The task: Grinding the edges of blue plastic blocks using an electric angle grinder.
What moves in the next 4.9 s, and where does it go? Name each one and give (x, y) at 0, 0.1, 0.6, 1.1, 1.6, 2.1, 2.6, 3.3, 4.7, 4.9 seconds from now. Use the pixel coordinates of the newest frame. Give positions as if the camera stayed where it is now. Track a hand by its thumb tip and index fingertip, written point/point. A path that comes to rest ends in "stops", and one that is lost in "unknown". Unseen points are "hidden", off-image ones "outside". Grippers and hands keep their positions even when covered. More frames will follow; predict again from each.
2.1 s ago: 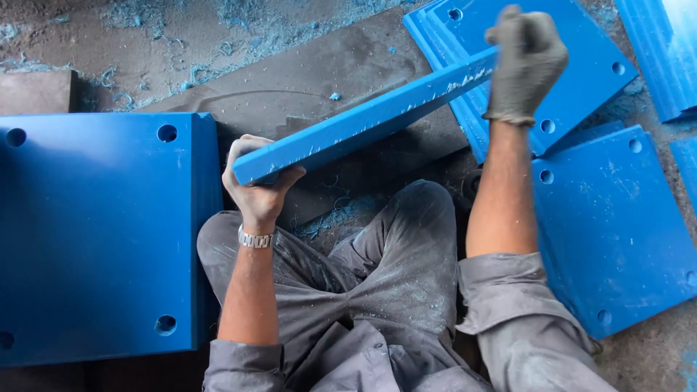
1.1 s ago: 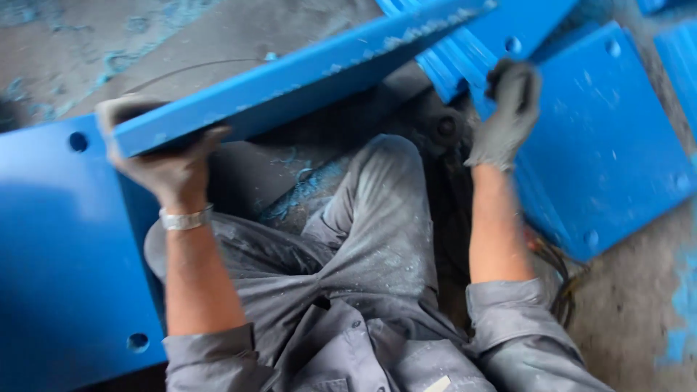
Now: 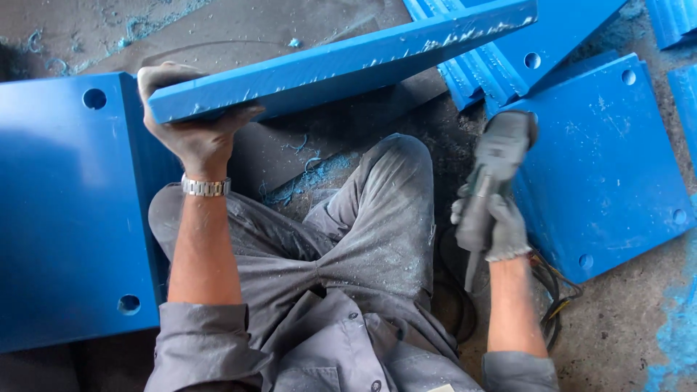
blue plastic plate with four holes: (343, 71) (346, 72) (343, 87) (348, 104) (331, 110) (324, 115) (335, 108) (335, 108) (346, 114) (351, 113)
white and green angle grinder: (492, 180) (521, 182) (598, 178) (605, 143) (553, 156) (513, 161) (552, 156) (555, 153) (399, 203) (347, 216)
left hand: (259, 106)/(195, 77) (261, 105)/(199, 77) (271, 117)/(214, 97) (280, 132)/(222, 111) (278, 131)/(227, 112) (279, 138)/(227, 116) (268, 135)/(216, 112) (271, 138)/(219, 116) (277, 147)/(243, 129) (277, 146)/(244, 128)
right hand: (492, 196)/(476, 179) (520, 207)/(496, 176) (587, 210)/(562, 170) (588, 168)/(579, 120) (533, 184)/(531, 134) (496, 185)/(493, 145) (533, 175)/(529, 132) (537, 167)/(528, 131) (381, 230)/(389, 182) (348, 244)/(357, 194)

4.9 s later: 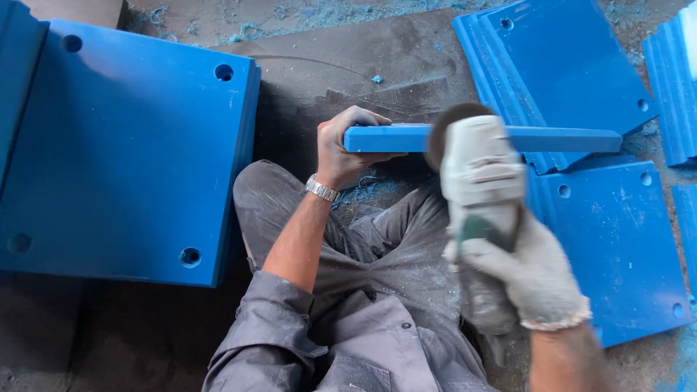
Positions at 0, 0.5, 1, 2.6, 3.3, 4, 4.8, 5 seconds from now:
blue plastic plate with four holes: (479, 138) (475, 141) (475, 142) (539, 118) (468, 71) (454, 119) (446, 134) (446, 134)
white and green angle grinder: (482, 218) (502, 233) (422, 254) (642, 283) (584, 280) (610, 262) (618, 195) (619, 196)
left hand: (397, 149)/(379, 126) (398, 154)/(382, 130) (390, 151)/(377, 137) (481, 110)/(479, 77) (599, 34)/(585, 24) (368, 142)/(360, 117) (366, 146)/(348, 123) (366, 147)/(348, 125)
right hand: (467, 244)/(471, 205) (479, 263)/(483, 212) (423, 280)/(415, 238) (654, 287)/(628, 265) (592, 285)/(574, 263) (613, 275)/(598, 247) (607, 195)/(605, 181) (608, 196)/(607, 181)

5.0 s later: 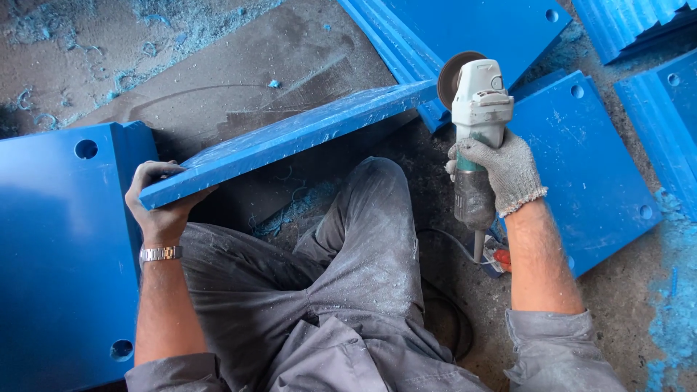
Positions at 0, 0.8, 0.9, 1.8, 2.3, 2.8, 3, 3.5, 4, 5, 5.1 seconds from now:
blue plastic plate with four holes: (298, 135) (278, 139) (288, 136) (285, 140) (276, 145) (268, 147) (261, 150) (258, 153) (259, 153) (274, 150) (281, 150)
white and green angle grinder: (477, 142) (420, 161) (453, 154) (357, 186) (365, 203) (280, 237) (338, 219) (212, 244) (196, 249) (276, 255) (330, 233)
left hand: (211, 183)/(179, 169) (206, 184)/(173, 172) (205, 185)/(173, 173) (205, 194)/(175, 186) (201, 196)/(167, 187) (197, 199)/(160, 188) (198, 201)/(162, 188) (190, 194)/(160, 184) (190, 194)/(162, 179) (203, 200)/(174, 189) (204, 200)/(177, 188)
right hand: (462, 147)/(465, 128) (401, 172)/(408, 152) (434, 160)/(437, 143) (337, 213)/(345, 181) (340, 216)/(349, 195) (263, 261)/(274, 227) (315, 231)/(324, 206) (200, 275)/(216, 234) (184, 282)/(201, 238) (258, 264)/(267, 240) (317, 237)/(320, 218)

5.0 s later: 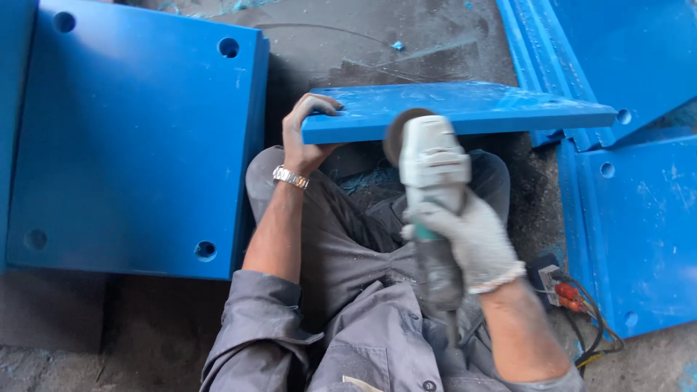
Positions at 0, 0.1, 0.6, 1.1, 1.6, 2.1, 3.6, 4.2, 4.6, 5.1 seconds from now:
blue plastic plate with four holes: (446, 109) (450, 111) (438, 110) (439, 113) (479, 105) (437, 91) (474, 90) (470, 98) (479, 95) (455, 90)
white and green angle grinder: (436, 209) (495, 206) (601, 197) (649, 196) (601, 251) (580, 254) (640, 182) (640, 166) (544, 172) (522, 169)
left hand: (351, 136)/(333, 115) (350, 136)/(334, 115) (348, 134)/(333, 117) (345, 124)/(331, 118) (447, 116)/(474, 81) (561, 107)/(582, 85) (401, 126)/(385, 109) (394, 132)/(376, 115) (394, 146)/(382, 122) (390, 137)/(375, 118)
right hand: (423, 212)/(422, 192) (488, 204)/(478, 189) (601, 197)/(584, 176) (665, 187)/(626, 182) (613, 242)/(592, 229) (595, 247)/(576, 231) (631, 187)/(619, 161) (625, 167)/(616, 151) (524, 191)/(532, 162) (500, 183)/(512, 151)

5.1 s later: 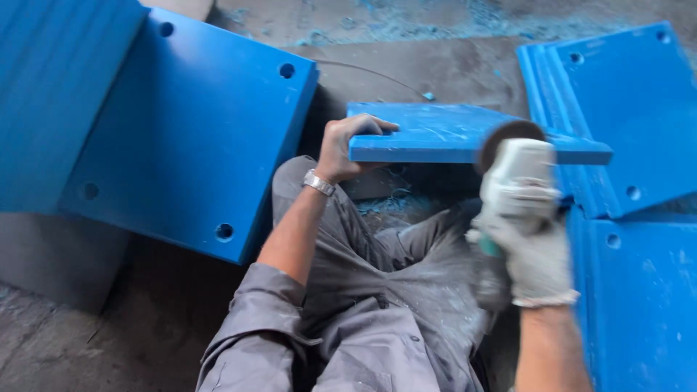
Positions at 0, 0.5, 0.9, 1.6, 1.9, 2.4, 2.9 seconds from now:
blue plastic plate with four holes: (457, 133) (462, 139) (457, 136) (462, 138) (461, 144) (464, 150) (457, 149)
white and green angle grinder: (509, 218) (509, 229) (390, 218) (392, 226) (547, 242) (570, 273) (378, 268)
left hand: (391, 163)/(381, 142) (396, 163)/(383, 143) (392, 163)/(386, 136) (388, 164)/(383, 142) (388, 160)/(379, 145) (389, 169)/(381, 149) (391, 186)/(381, 167)
right hand: (485, 226)/(503, 199) (483, 227)/(490, 211) (370, 239)/(390, 210) (377, 247)/(393, 215) (530, 245)/(536, 221) (572, 280)/(552, 252) (361, 287)/(374, 258)

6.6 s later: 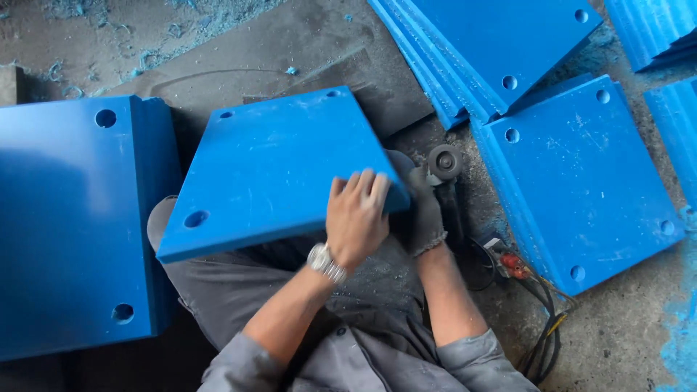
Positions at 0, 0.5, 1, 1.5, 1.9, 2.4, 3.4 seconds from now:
blue plastic plate with four holes: (283, 169) (271, 171) (242, 163) (45, 272) outside outside outside
left hand: (384, 210)/(387, 183) (236, 161)/(202, 145) (207, 156)/(186, 166) (65, 338)/(89, 315) outside (52, 341)/(19, 381) (222, 246)/(210, 236)
right hand: (419, 177)/(396, 173) (384, 205)/(378, 204) (395, 197)/(380, 194) (286, 222)/(272, 206) (175, 316)/(181, 308) (119, 277)/(101, 233) (358, 236)/(368, 211)

